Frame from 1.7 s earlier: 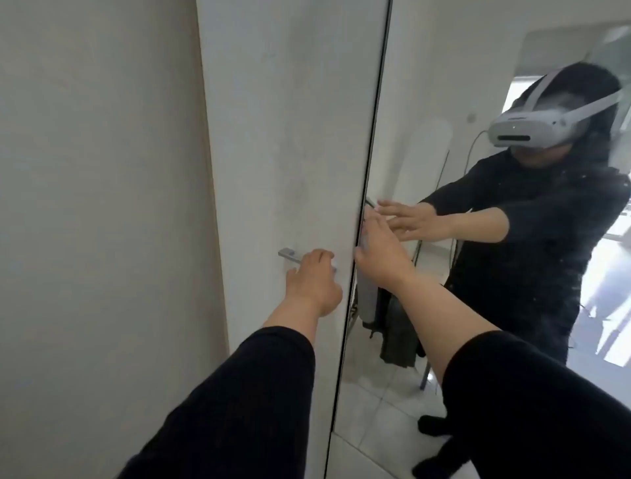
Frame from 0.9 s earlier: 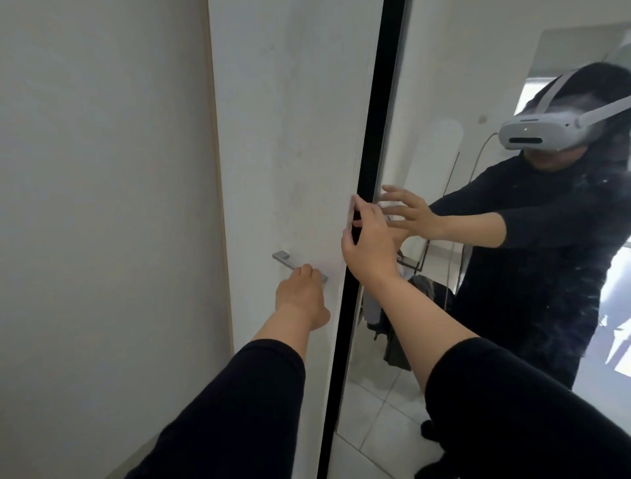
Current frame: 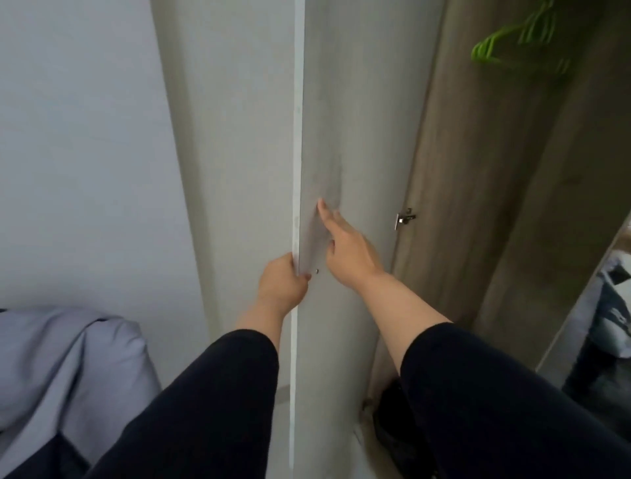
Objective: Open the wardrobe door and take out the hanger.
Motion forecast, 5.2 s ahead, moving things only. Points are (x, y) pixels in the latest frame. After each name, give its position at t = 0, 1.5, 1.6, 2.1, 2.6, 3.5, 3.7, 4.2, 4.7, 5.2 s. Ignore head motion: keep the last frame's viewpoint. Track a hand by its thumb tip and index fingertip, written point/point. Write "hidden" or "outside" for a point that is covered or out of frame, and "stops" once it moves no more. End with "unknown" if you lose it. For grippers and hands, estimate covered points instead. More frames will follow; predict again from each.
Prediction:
white wardrobe door: (350, 217) (410, 66) stops
green plastic hanger: (516, 47) (516, 47) (516, 47) (516, 47) (507, 41) (537, 30) (539, 30) (543, 11) (519, 61) (475, 128)
green plastic hanger: (530, 49) (530, 49) (530, 49) (530, 49) (522, 35) (598, 17) outside outside outside outside
left hand: (306, 272)/(301, 267) (355, 119)/(369, 108) (383, 117)/(398, 110) (463, 88)/(470, 77) (482, 40)/(483, 40) (515, 39)/(513, 55) (518, 41)/(515, 57) (524, 21)/(524, 38) (506, 66)/(503, 83) (467, 134)/(465, 152)
right hand: (335, 241)/(320, 195) (428, 145)/(425, 108) (460, 139)/(460, 102) (518, 111)/(530, 84) (517, 31)/(513, 44) (619, 9)/(608, 18) outside outside outside (506, 126)/(540, 125)

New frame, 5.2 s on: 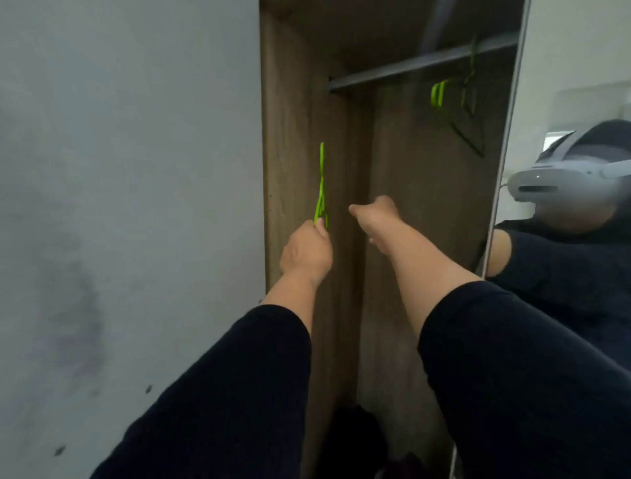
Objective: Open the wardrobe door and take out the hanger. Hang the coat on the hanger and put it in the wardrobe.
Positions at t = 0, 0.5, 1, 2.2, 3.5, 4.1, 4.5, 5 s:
green plastic hanger: (321, 207) (296, 454) hidden hidden hidden hidden hidden hidden
left hand: (316, 216)/(318, 233) (293, 459)/(295, 458) outside unknown
right hand: (349, 205)/(374, 202) (296, 397)/(290, 404) outside unknown

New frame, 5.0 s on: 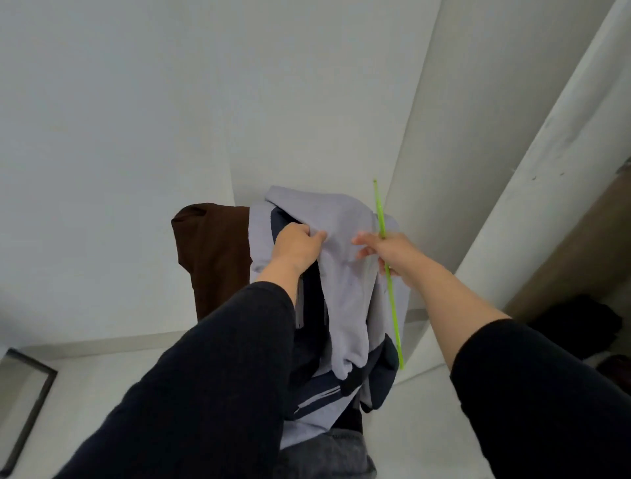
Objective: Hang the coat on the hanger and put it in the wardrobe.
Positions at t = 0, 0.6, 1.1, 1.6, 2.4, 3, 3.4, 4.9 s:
green plastic hanger: (387, 267) (344, 194) (436, 250) (519, 288) outside outside outside outside
grey and navy jacket: (335, 301) (323, 312) (347, 306) (417, 317) outside outside outside outside
left hand: (323, 231)/(307, 246) (336, 268)/(324, 276) (319, 201)/(331, 185) (475, 191)/(470, 196) outside outside outside outside
right hand: (358, 231)/(352, 242) (338, 217)/(336, 218) (413, 225)/(415, 226) (478, 222)/(470, 223) outside outside outside outside

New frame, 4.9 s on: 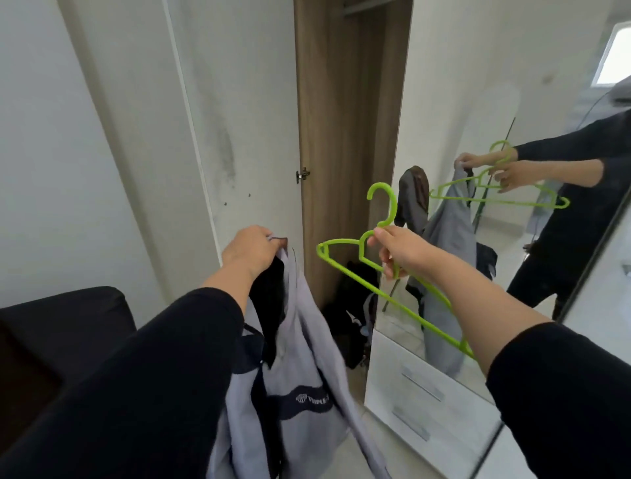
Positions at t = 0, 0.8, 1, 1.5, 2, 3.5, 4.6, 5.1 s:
green plastic hanger: (389, 272) (357, 273) (356, 269) (376, 268) (354, 282) (374, 210) (286, 227) (315, 176)
grey and navy jacket: (291, 375) (280, 359) (294, 356) (313, 366) (298, 360) (282, 326) (285, 334) (310, 295)
left hand: (279, 237)/(273, 252) (309, 214)/(298, 227) (302, 210)/(293, 215) (303, 213)/(291, 215) (322, 208)/(314, 212) (326, 175)/(304, 193) (253, 209)/(225, 218) (284, 166)/(256, 195)
right hand: (379, 227)/(370, 245) (348, 233)/(358, 261) (349, 225)/(365, 254) (362, 228)/(377, 254) (342, 238)/(361, 265) (322, 290)/(337, 272) (388, 214)/(380, 224) (341, 200)/(337, 204)

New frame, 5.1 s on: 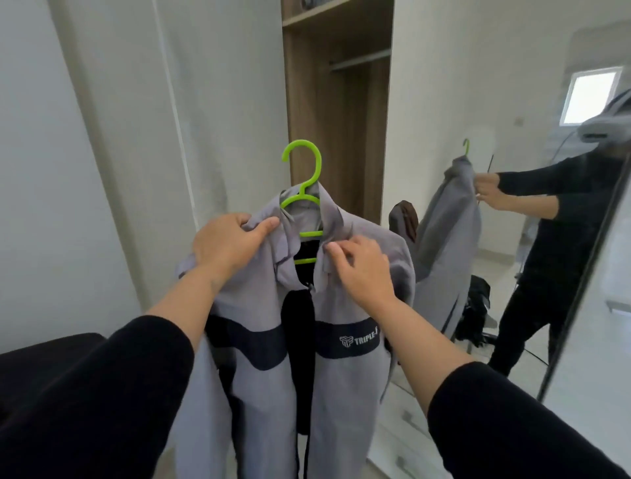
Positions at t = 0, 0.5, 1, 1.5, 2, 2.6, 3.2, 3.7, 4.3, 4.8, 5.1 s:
green plastic hanger: (304, 222) (340, 215) (353, 197) (323, 160) (320, 138) (343, 104) (363, 72) (358, 78) (360, 76) (360, 69) (360, 69)
green plastic hanger: (388, 89) (388, 89) (388, 89) (388, 89) (388, 89) (388, 89) (388, 89) (388, 89) (376, 86) (371, 103) (366, 136)
grey and navy jacket: (301, 341) (359, 336) (346, 274) (253, 166) (264, 146) (311, 139) (343, 132) (343, 136) (343, 141) (338, 148) (323, 154)
left hand: (273, 214)/(247, 241) (311, 228)/(286, 230) (268, 212)/(270, 219) (289, 166)/(286, 171) (298, 141)/(296, 142) (348, 95)/(338, 102) (367, 69)/(371, 70) (367, 77)/(375, 86) (371, 78)/(372, 84) (370, 89)/(359, 83) (369, 122)/(355, 109)
right hand: (330, 244)/(326, 248) (389, 211)/(386, 207) (400, 188)/(399, 184) (355, 153)/(362, 154) (338, 132)/(345, 135) (353, 103)/(359, 96) (369, 77)/(373, 72) (372, 80)/(370, 82) (403, 71)/(409, 69) (397, 96)/(400, 94) (378, 133)/(382, 133)

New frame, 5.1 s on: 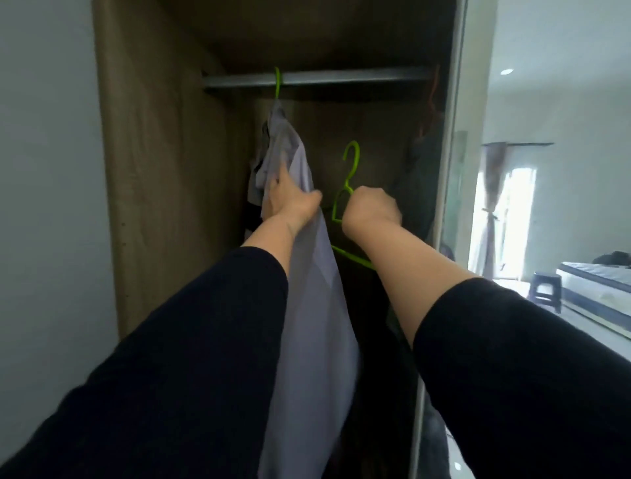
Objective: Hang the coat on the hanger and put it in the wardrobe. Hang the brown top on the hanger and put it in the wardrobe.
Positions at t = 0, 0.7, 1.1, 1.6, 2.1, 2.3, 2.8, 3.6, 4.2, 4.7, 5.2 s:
green plastic hanger: (347, 217) outside hidden hidden hidden hidden hidden hidden hidden hidden hidden
left hand: (316, 186)/(279, 158) (343, 463)/(307, 385) unknown
right hand: (360, 212)/(358, 210) outside/(443, 473) unknown

